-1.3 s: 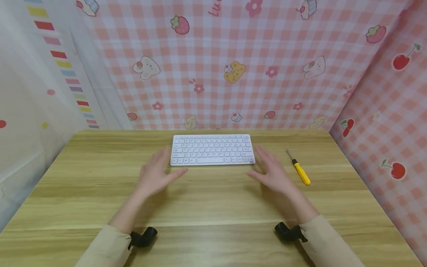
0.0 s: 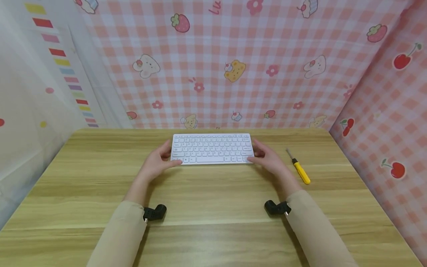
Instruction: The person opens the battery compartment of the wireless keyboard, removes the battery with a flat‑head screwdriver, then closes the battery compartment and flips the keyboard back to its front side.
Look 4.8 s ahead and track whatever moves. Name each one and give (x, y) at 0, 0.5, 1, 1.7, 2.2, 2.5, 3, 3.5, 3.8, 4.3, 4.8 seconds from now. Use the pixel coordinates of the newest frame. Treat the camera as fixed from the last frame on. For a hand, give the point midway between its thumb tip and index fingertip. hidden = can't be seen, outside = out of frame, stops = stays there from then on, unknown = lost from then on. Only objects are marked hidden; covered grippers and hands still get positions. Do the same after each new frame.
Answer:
white wireless keyboard: (212, 148) (212, 151) (213, 159) (215, 173) (214, 184) (214, 187) stops
left hand: (178, 148) (178, 153) (176, 161) (170, 175) (168, 184) (169, 187) (168, 189) (170, 188) (172, 181) (185, 170) (218, 171)
right hand: (248, 147) (249, 149) (251, 155) (256, 167) (257, 177) stops

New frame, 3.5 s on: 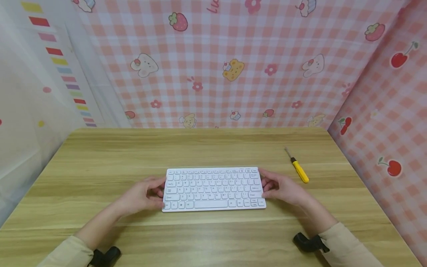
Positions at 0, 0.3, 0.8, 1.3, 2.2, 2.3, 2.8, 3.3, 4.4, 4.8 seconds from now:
white wireless keyboard: (213, 189) (214, 189) (214, 189) (214, 189) (214, 189) (214, 189) (214, 189) (215, 187) (225, 165) (225, 160)
left hand: (168, 188) (171, 181) (184, 170) (217, 170) (256, 179) (258, 181) (259, 190) (261, 186) (254, 138) (245, 132)
right hand: (257, 180) (257, 180) (257, 179) (257, 180) (275, 174) (276, 173) (276, 171) (279, 168) (265, 166) (260, 166)

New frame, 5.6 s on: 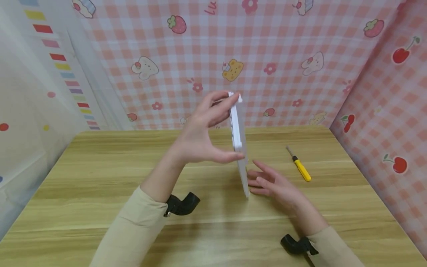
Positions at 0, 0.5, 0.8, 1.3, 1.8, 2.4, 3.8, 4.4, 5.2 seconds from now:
white wireless keyboard: (241, 148) (242, 150) (239, 151) (236, 155) (231, 158) (229, 170) (216, 186) stops
small white battery cover: hidden hidden hidden hidden (262, 146) (259, 150) (245, 165) (244, 168) (242, 169)
left hand: (238, 126) (229, 129) (219, 133) (202, 144) (190, 152) (185, 164) (174, 180) (173, 182) (173, 173)
right hand: (252, 168) (254, 167) (259, 166) (266, 163) (269, 160) (268, 162) (254, 175) (253, 176) (253, 172)

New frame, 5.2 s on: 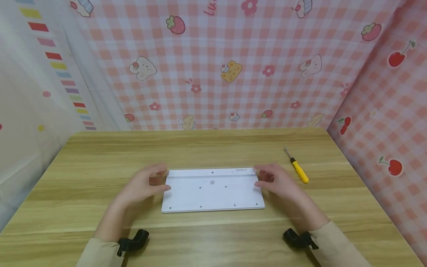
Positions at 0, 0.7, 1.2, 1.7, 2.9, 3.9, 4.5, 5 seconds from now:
small white battery cover: (242, 171) (242, 171) (242, 171) (239, 170) (240, 170) (254, 152) stops
left hand: (171, 175) (197, 169) (209, 170) stops
right hand: (251, 173) (242, 170) (240, 170) (240, 169) (240, 169) (252, 150) stops

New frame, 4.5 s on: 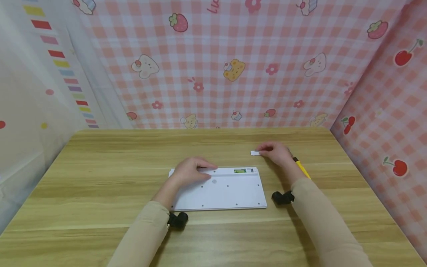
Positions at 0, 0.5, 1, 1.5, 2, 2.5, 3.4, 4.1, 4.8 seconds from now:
yellow-handled screwdriver: (300, 165) (300, 165) (300, 165) (300, 165) (300, 165) (299, 167) (297, 164) (287, 159) (270, 160)
right hand: (255, 150) (256, 149) (266, 148) (287, 154) (294, 161) (293, 165) (296, 166) (287, 159) (272, 155)

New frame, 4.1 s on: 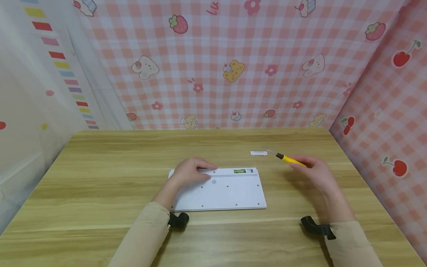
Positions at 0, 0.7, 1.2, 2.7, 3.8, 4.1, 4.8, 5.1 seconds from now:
yellow-handled screwdriver: (286, 159) (269, 160) (265, 161) (260, 160) (268, 161) (268, 161) (271, 159) (280, 157)
left hand: (212, 171) (213, 171) (212, 171) (232, 170) stops
right hand: (287, 159) (271, 155) (267, 155) (259, 156) (271, 156) (271, 155) (274, 154) (283, 154)

